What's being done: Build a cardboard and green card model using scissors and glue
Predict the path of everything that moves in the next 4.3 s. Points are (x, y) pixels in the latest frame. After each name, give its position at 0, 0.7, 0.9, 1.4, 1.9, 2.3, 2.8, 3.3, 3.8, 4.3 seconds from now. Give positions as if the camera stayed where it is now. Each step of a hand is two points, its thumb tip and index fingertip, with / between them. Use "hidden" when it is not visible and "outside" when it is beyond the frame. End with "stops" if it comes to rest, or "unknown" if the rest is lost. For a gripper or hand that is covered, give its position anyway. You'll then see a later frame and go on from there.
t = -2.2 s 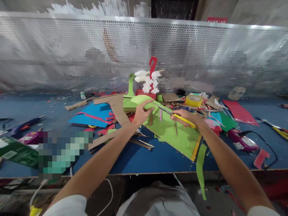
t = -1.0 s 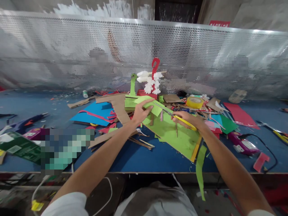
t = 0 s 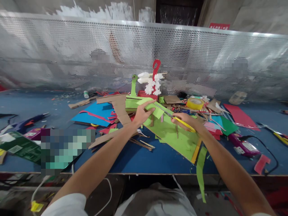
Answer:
light green card piece: (152, 107) (152, 107) (153, 107) (154, 108) (155, 109) (156, 109) (156, 111) (156, 111) (157, 111) (155, 108)
left hand: (156, 108)/(156, 101) (154, 106)/(153, 101) (154, 107)/(154, 101) (155, 106)/(155, 101) (155, 108)/(156, 102) (154, 106)/(154, 101) (155, 108)/(156, 102) (155, 109)/(156, 101) (156, 109)/(156, 102) (151, 106)/(151, 103)

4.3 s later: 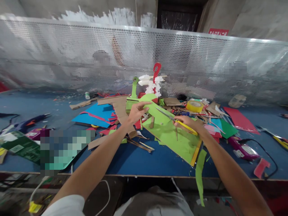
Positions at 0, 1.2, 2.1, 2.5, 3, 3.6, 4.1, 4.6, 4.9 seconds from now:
left hand: (151, 108)/(151, 105) (154, 110)/(155, 106) (154, 112)/(156, 106) (155, 113)/(157, 106) stops
right hand: (172, 124)/(174, 125) (170, 124)/(174, 126) (169, 125)/(174, 126) (169, 125)/(172, 127) stops

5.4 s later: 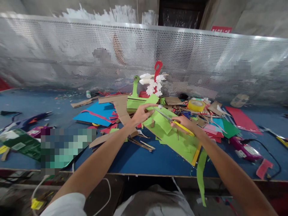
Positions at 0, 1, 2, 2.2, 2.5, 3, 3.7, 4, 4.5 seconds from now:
yellow-handled scissors: (176, 122) (182, 122) (183, 123) (182, 123) (183, 124) (186, 125) (183, 132) stops
light green card piece: (158, 114) (151, 118) (149, 123) (149, 123) (149, 123) (149, 121) (152, 120) (149, 112) (157, 130)
green-faced cardboard strip: hidden hidden hidden hidden hidden hidden (159, 112) (159, 106) (157, 109)
left hand: (157, 112)/(158, 107) (154, 111)/(155, 106) (158, 116)/(158, 111) (158, 116)/(158, 111) (158, 116)/(158, 111) (155, 113)/(155, 108) (157, 110)/(155, 105) (151, 105)/(149, 103) (154, 133)/(156, 129)
right hand: (169, 125)/(174, 127) (177, 126)/(177, 127) (176, 127)/(178, 128) (176, 127)/(179, 129) (176, 127)/(179, 129) (180, 128)/(184, 127) (158, 124)/(159, 119) (167, 111)/(169, 112) (173, 114)/(169, 114)

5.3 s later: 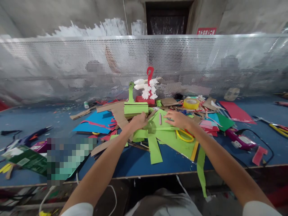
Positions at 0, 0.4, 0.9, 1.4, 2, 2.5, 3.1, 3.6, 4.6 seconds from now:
light green card piece: (153, 140) (157, 135) (157, 135) (157, 135) (132, 136) (131, 134) stops
green-faced cardboard strip: (152, 115) (157, 113) (158, 111) (159, 111) (162, 112) (158, 113) (158, 114) (157, 116) (159, 111)
left hand: (146, 122)/(146, 118) (152, 116)/(151, 116) (151, 112)/(152, 111) (151, 114)/(154, 108) (131, 123)/(135, 124) (144, 112)/(144, 112) (152, 116)/(153, 114) (157, 118)/(155, 118) (128, 103)/(129, 104)
right hand: (165, 121)/(162, 119) (167, 111)/(164, 108) (167, 110)/(168, 110) (169, 109)/(170, 110) (171, 107)/(173, 108) (169, 109)/(171, 109) (164, 112)/(167, 112) (160, 116)/(164, 116) (169, 110)/(170, 109)

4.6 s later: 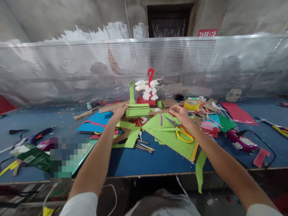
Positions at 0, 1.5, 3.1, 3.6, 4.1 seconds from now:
green card model with hook-shaped post: (137, 108) (155, 111) hidden (151, 116) hidden
left hand: (129, 104)/(130, 105) (146, 122)/(147, 108) unknown

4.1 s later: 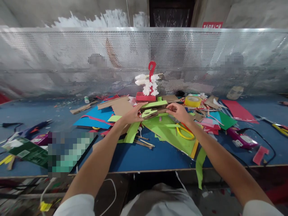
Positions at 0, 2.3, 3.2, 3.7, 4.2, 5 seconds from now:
green-faced cardboard strip: (160, 112) (160, 125) stops
blue hot glue gun: hidden (185, 109) (182, 99) (181, 101) (180, 103) (178, 106)
right hand: (166, 111)/(167, 109) (182, 112)/(187, 114) (180, 105)/(181, 108) (182, 108)/(183, 112) (176, 107)/(181, 110) (174, 108)/(179, 110)

